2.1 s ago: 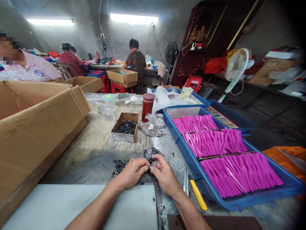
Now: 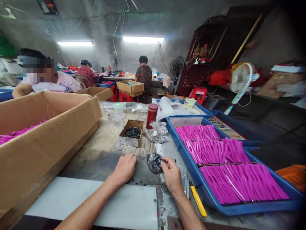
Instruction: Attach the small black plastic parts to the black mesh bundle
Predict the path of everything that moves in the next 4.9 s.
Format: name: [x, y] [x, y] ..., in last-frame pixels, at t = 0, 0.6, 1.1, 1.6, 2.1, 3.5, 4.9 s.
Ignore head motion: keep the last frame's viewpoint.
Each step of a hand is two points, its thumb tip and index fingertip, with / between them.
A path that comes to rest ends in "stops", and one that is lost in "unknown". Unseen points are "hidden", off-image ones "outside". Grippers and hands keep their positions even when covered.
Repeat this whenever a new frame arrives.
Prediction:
left hand: [133, 163]/[135, 166] [148, 158]/[149, 157] [147, 159]/[146, 161] [147, 157]/[146, 160] [148, 157]/[146, 161] [150, 160]/[149, 163] [147, 163]/[148, 164]
right hand: [161, 161]/[159, 160] [157, 163]/[152, 165] [156, 163]/[153, 164] [156, 163]/[153, 163] [157, 163]/[154, 165] [151, 159]/[152, 161] [149, 158]/[150, 162]

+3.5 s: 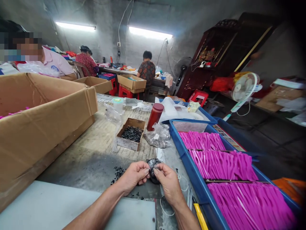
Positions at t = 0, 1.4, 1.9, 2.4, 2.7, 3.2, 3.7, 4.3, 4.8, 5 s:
left hand: [151, 170]/[149, 172] [147, 172]/[148, 174] [150, 170]/[148, 171] [150, 170]/[149, 171] [151, 171]/[150, 172] [149, 171]/[149, 173] [149, 170]/[149, 172] [147, 168]/[146, 171] [129, 132]/[132, 131] [131, 139]/[133, 140]
right hand: [153, 169]/[153, 171] [151, 168]/[151, 172] [153, 167]/[152, 170] [153, 167]/[152, 171] [153, 167]/[152, 171] [153, 167]/[151, 172] [153, 166]/[151, 172] [153, 166]/[149, 169] [159, 165]/[156, 165] [161, 165]/[157, 165]

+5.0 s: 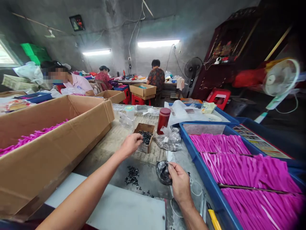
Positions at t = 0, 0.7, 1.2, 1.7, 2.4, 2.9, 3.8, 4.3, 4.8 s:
black mesh bundle: [164, 172] [164, 173] [163, 172] [163, 172] [163, 172] [163, 171] [164, 166] stops
left hand: [141, 141]/[143, 142] [134, 170]/[136, 173] [136, 170]/[139, 171] [136, 170]/[138, 172] [136, 169]/[140, 172] [141, 167]/[143, 169] [159, 168]/[160, 175] [157, 169]/[159, 175] [157, 168]/[160, 172]
right hand: [168, 165]/[166, 165] [168, 165]/[165, 165] [167, 166]/[164, 167] [166, 167]/[162, 168] [165, 167]/[162, 168] [163, 168]/[160, 169] [161, 167]/[160, 171] stops

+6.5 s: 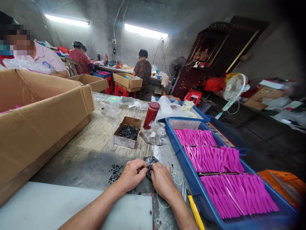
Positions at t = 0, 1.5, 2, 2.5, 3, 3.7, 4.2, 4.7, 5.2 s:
left hand: [144, 168]/[147, 173] [149, 166]/[147, 170] [148, 167]/[147, 172] [148, 168]/[148, 173] [126, 132]/[128, 134] [118, 166]/[121, 168] [121, 166]/[123, 169] [121, 167]/[124, 168] [134, 166]/[137, 167]
right hand: [154, 171]/[151, 172] [152, 167]/[151, 166] [151, 167]/[152, 166] [151, 166]/[151, 162] [153, 162]/[153, 160] [154, 164]/[153, 162] [155, 163]/[154, 162] [154, 164]/[154, 163] [152, 165]/[150, 167]

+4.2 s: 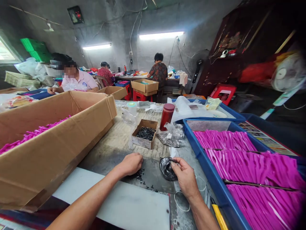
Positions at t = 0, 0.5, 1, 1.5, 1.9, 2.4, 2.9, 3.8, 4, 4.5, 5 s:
left hand: [139, 162]/[141, 166] [139, 163]/[141, 164] [150, 163]/[153, 164] [165, 168]/[167, 171] [165, 167]/[167, 170] [161, 163]/[163, 167] [163, 166]/[167, 169] [164, 165]/[165, 169] [165, 165]/[165, 167] stops
right hand: [170, 162]/[170, 161] [169, 163]/[169, 162] [166, 163]/[166, 166] [167, 164]/[166, 170] [166, 164]/[166, 170] [173, 162]/[171, 166] [171, 169]/[167, 170] [171, 169]/[168, 168] [171, 168]/[166, 163] [168, 163]/[168, 166] [168, 162]/[168, 165]

